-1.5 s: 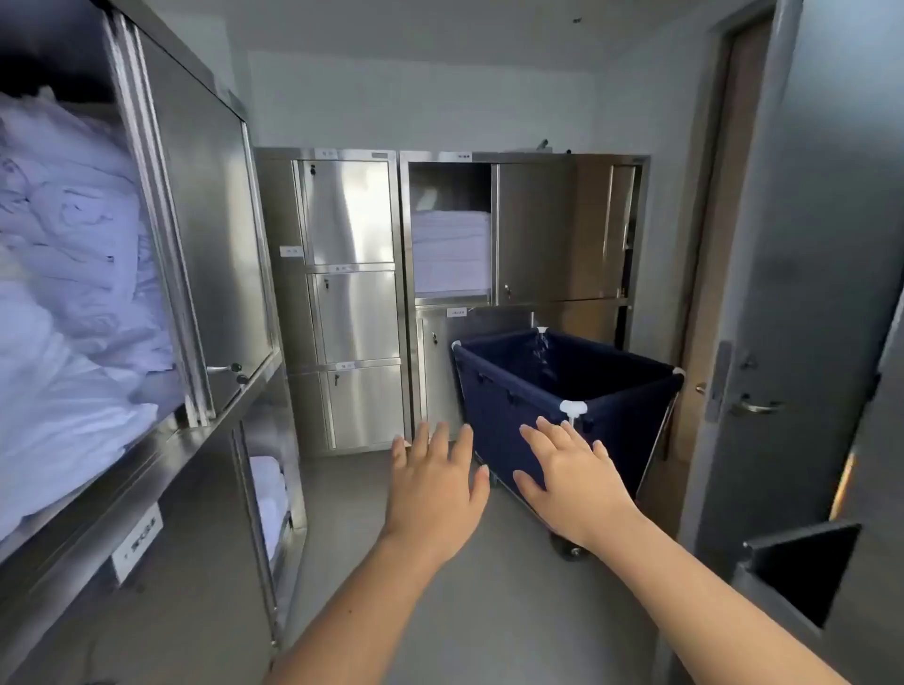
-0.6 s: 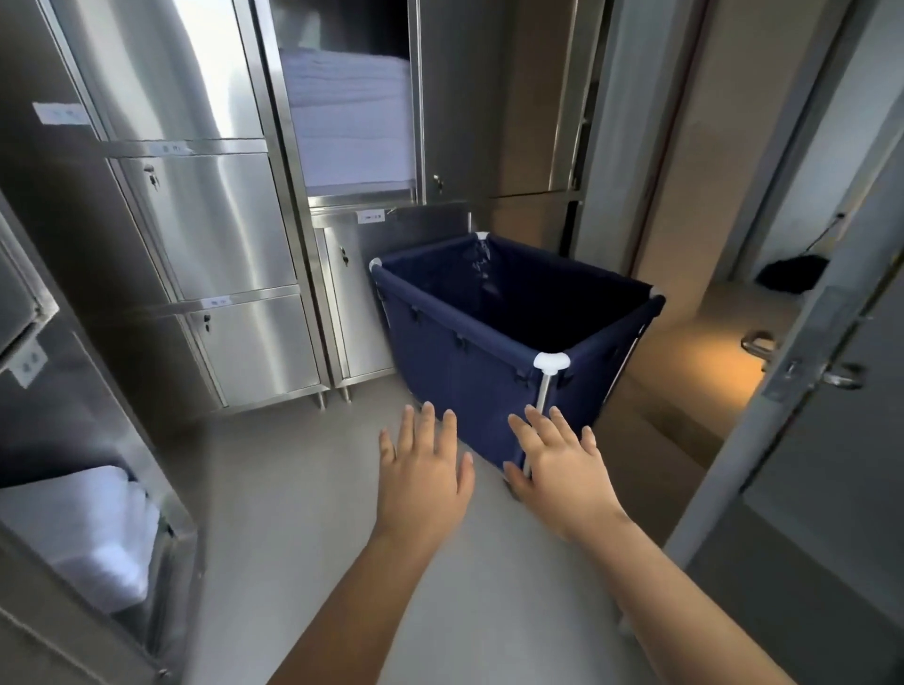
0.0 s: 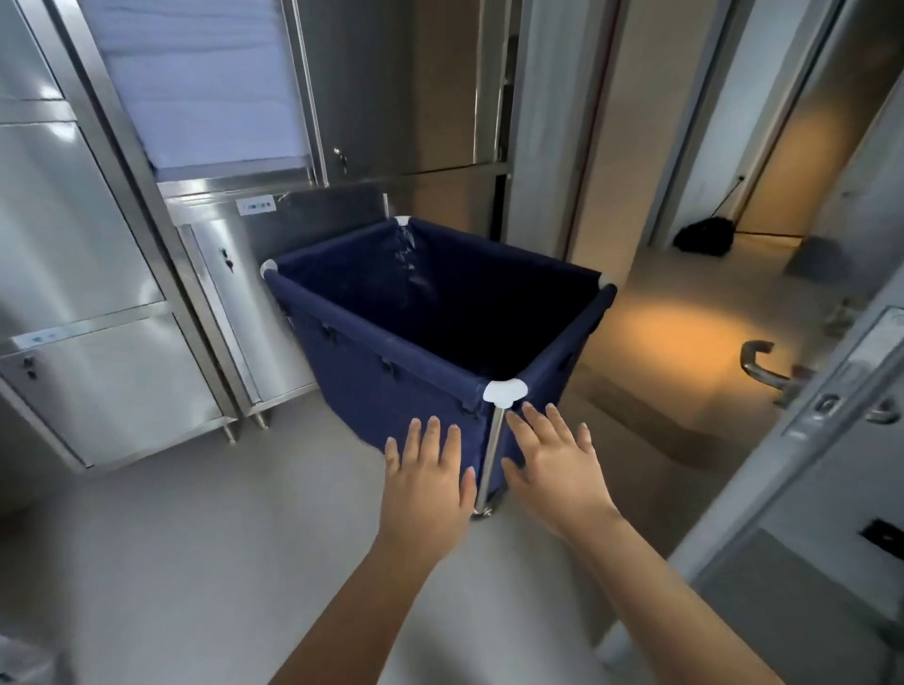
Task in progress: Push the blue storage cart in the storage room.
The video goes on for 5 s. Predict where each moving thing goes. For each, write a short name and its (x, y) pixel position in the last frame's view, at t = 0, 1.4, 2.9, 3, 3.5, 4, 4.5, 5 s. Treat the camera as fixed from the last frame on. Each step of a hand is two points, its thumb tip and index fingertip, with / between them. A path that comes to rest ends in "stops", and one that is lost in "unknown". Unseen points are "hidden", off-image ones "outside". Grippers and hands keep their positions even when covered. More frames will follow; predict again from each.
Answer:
blue fabric storage cart: (435, 332) (423, 329) (421, 363) (426, 361) (400, 360) (382, 366) (372, 357) (362, 355)
left hand: (467, 458)/(451, 414) (542, 374)/(522, 361) (350, 476)/(350, 429) (328, 475)/(331, 427) (228, 454)/(241, 416) (179, 458)/(203, 419) (148, 427)/(177, 391) (130, 414)/(161, 385)
right hand: (504, 450)/(510, 401) (540, 366)/(532, 339) (383, 467)/(386, 415) (360, 471)/(360, 419) (242, 460)/(263, 410) (226, 453)/(261, 399) (207, 435)/(244, 390) (177, 433)/(220, 392)

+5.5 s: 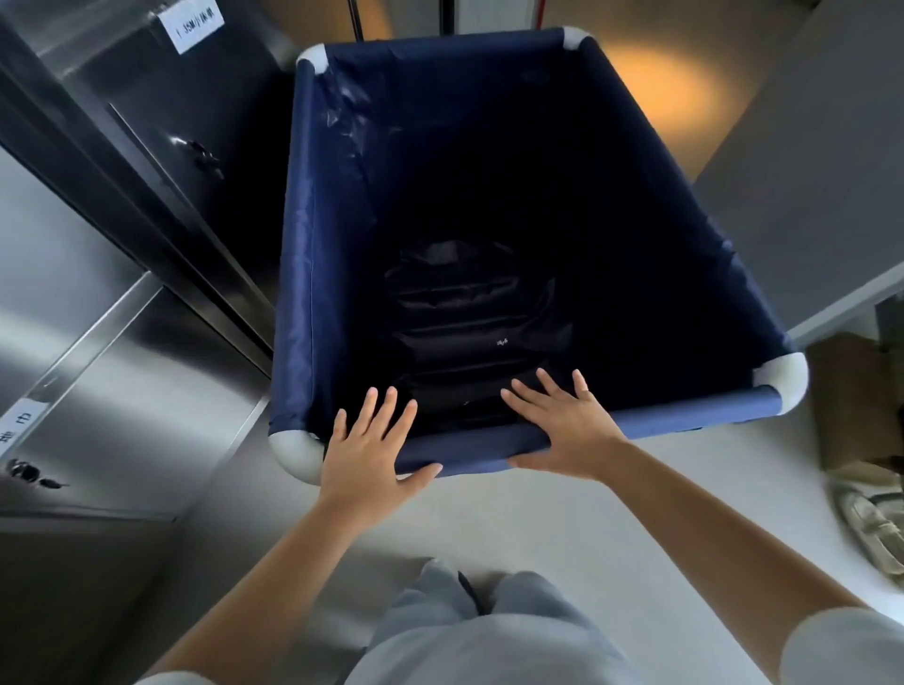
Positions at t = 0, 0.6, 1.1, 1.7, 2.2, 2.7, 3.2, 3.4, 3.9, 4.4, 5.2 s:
blue fabric storage cart: (492, 243) (489, 280) (458, 283) (441, 235) (430, 169) (421, 171) (381, 206) (350, 211) (306, 221) (262, 240) (272, 217)
left hand: (434, 463)/(409, 414) (391, 531)/(363, 470) (331, 518)/(321, 453) (314, 433)/(312, 382) (337, 346)/(339, 308) (345, 353)/(350, 317) (274, 399)/(293, 358) (236, 399)/(263, 358) (184, 400)/(218, 357) (106, 417)/(166, 362) (150, 378)/(202, 328)
right hand: (505, 454)/(503, 383) (449, 533)/(439, 453) (389, 526)/(389, 445) (353, 443)/(363, 369) (396, 355)/(414, 287) (412, 362)/(436, 300) (341, 416)/(382, 345) (304, 421)/(353, 349) (243, 423)/(304, 360) (170, 446)/(245, 386) (208, 401)/(282, 350)

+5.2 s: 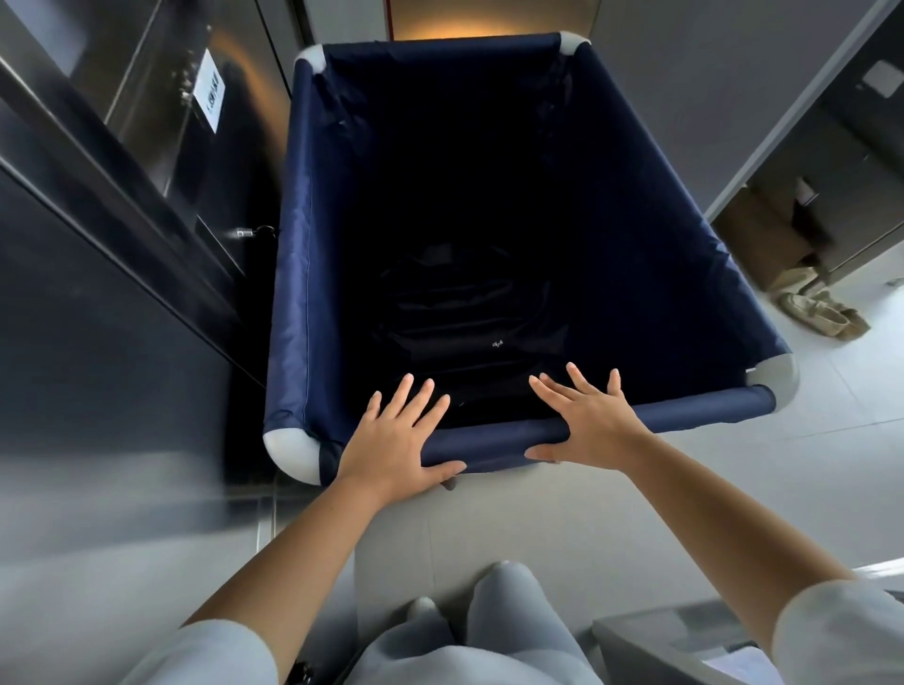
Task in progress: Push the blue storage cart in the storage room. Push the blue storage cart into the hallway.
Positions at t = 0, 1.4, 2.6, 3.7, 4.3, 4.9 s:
blue fabric storage cart: (483, 247) (551, 115) (544, 282) (515, 150) (506, 69) (493, 1)
left hand: (460, 460)/(442, 394) (607, 258)/(576, 228) (496, 524)/(467, 454) (463, 328)/(453, 271) (471, 211)/(461, 163) (466, 118)/(458, 87)
right hand: (525, 447)/(530, 371) (644, 246)/(621, 208) (569, 520)/(563, 430) (514, 328)/(524, 269) (510, 213)/(518, 176) (498, 126)/(506, 101)

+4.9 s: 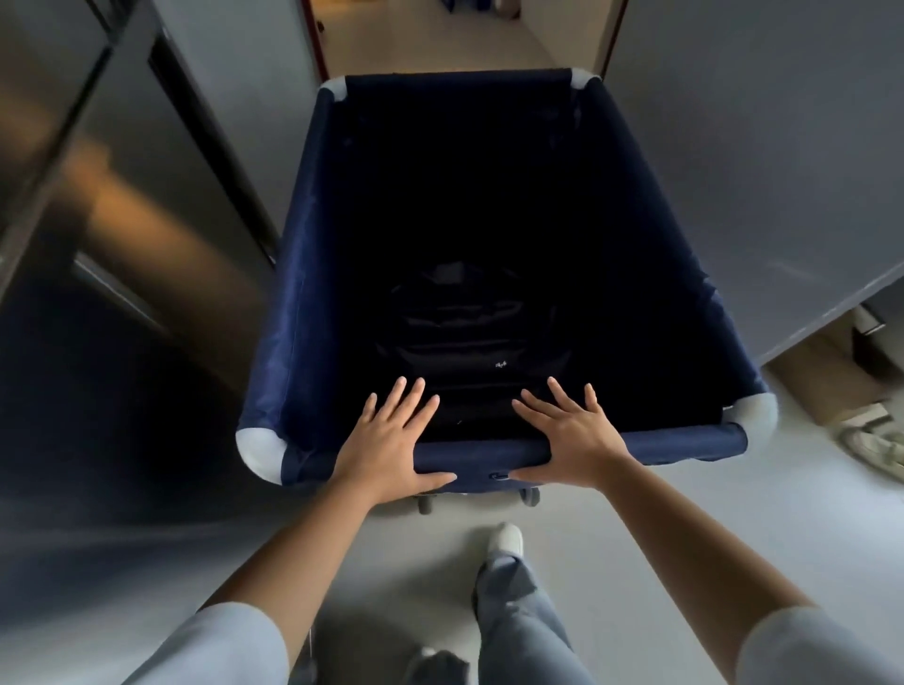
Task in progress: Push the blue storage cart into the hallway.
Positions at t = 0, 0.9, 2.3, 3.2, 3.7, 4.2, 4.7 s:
blue fabric storage cart: (480, 261) (462, 89) outside outside outside outside outside
left hand: (454, 472)/(434, 390) (443, 219)/(428, 182) (435, 36)/(420, 18) outside outside outside outside
right hand: (508, 470)/(512, 392) (479, 222)/(483, 188) (457, 40)/(460, 22) outside outside outside outside

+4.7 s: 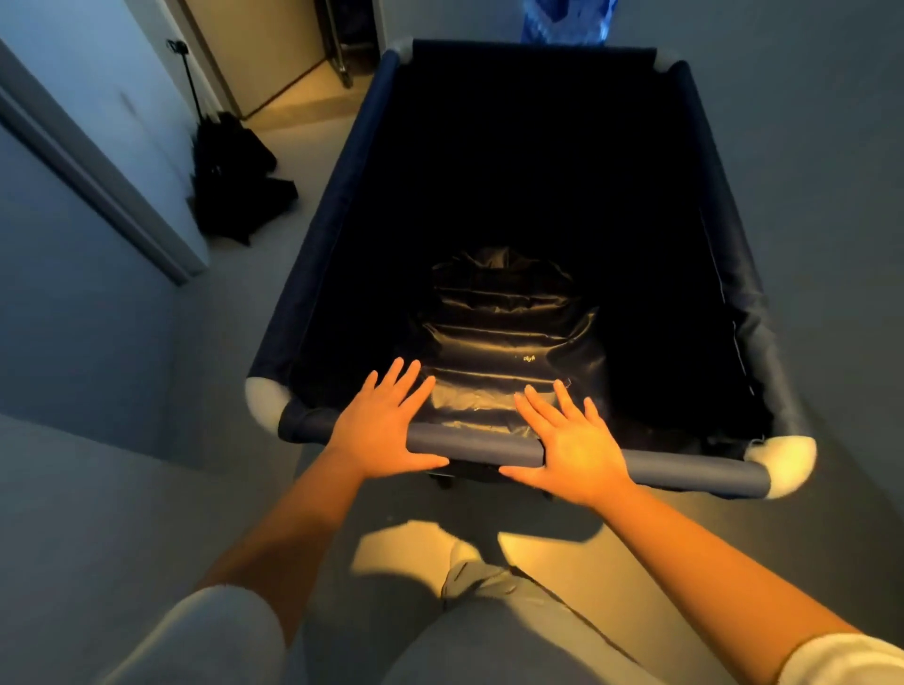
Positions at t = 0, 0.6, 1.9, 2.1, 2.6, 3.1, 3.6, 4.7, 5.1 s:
blue fabric storage cart: (528, 257) (468, 152) (419, 33) (401, 19) outside outside outside outside outside
left hand: (446, 455)/(432, 371) (380, 300)/(385, 238) (325, 125)/(351, 92) (312, 105)/(342, 78) (287, 68)/(322, 43) (283, 32)/(322, 22) (285, 4)/outside outside outside
right hand: (501, 463)/(515, 390) (420, 312)/(449, 263) (338, 137)/(379, 112) (322, 119)/(367, 99) (286, 72)/(331, 58) (280, 36)/(318, 25) outside/(320, 2) outside outside

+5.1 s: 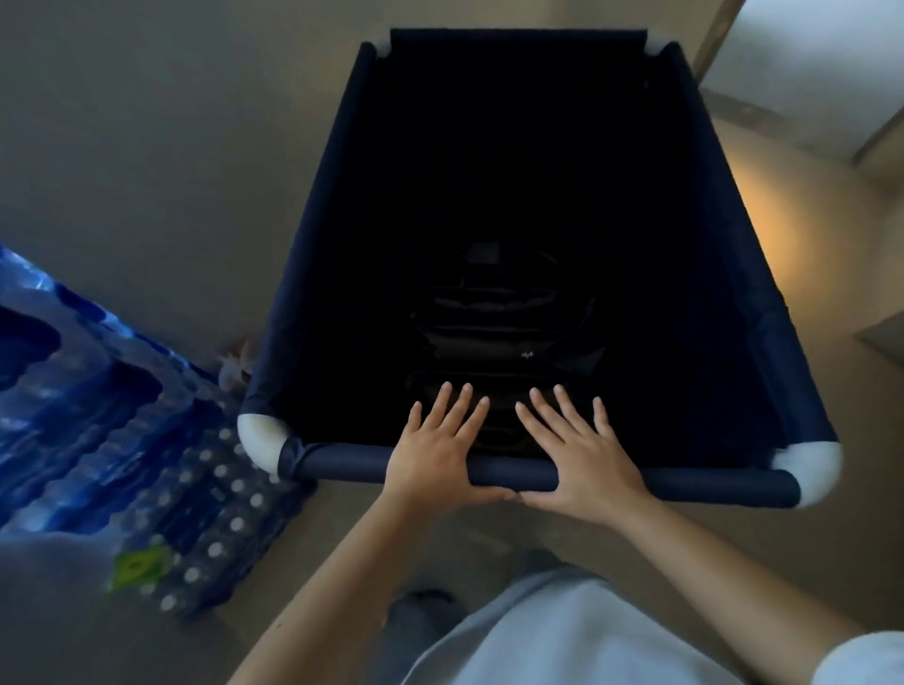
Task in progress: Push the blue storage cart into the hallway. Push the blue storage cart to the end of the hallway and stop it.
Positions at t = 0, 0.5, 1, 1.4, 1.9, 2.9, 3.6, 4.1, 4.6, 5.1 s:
blue fabric storage cart: (525, 254) (455, 205) (449, 142) (447, 94) (459, 49) outside outside outside outside outside
left hand: (515, 490)/(484, 391) (418, 410)/(421, 329) (381, 311)/(390, 250) (383, 247)/(396, 198) (393, 185)/(416, 149) (508, 67)/(514, 46) (552, 18)/(552, 2) outside outside outside
right hand: (510, 491)/(521, 400) (444, 419)/(469, 342) (400, 322)/(431, 259) (399, 258)/(430, 208) (413, 195)/(443, 153) (524, 82)/(543, 55) (564, 32)/(580, 7) (572, 8)/outside outside outside

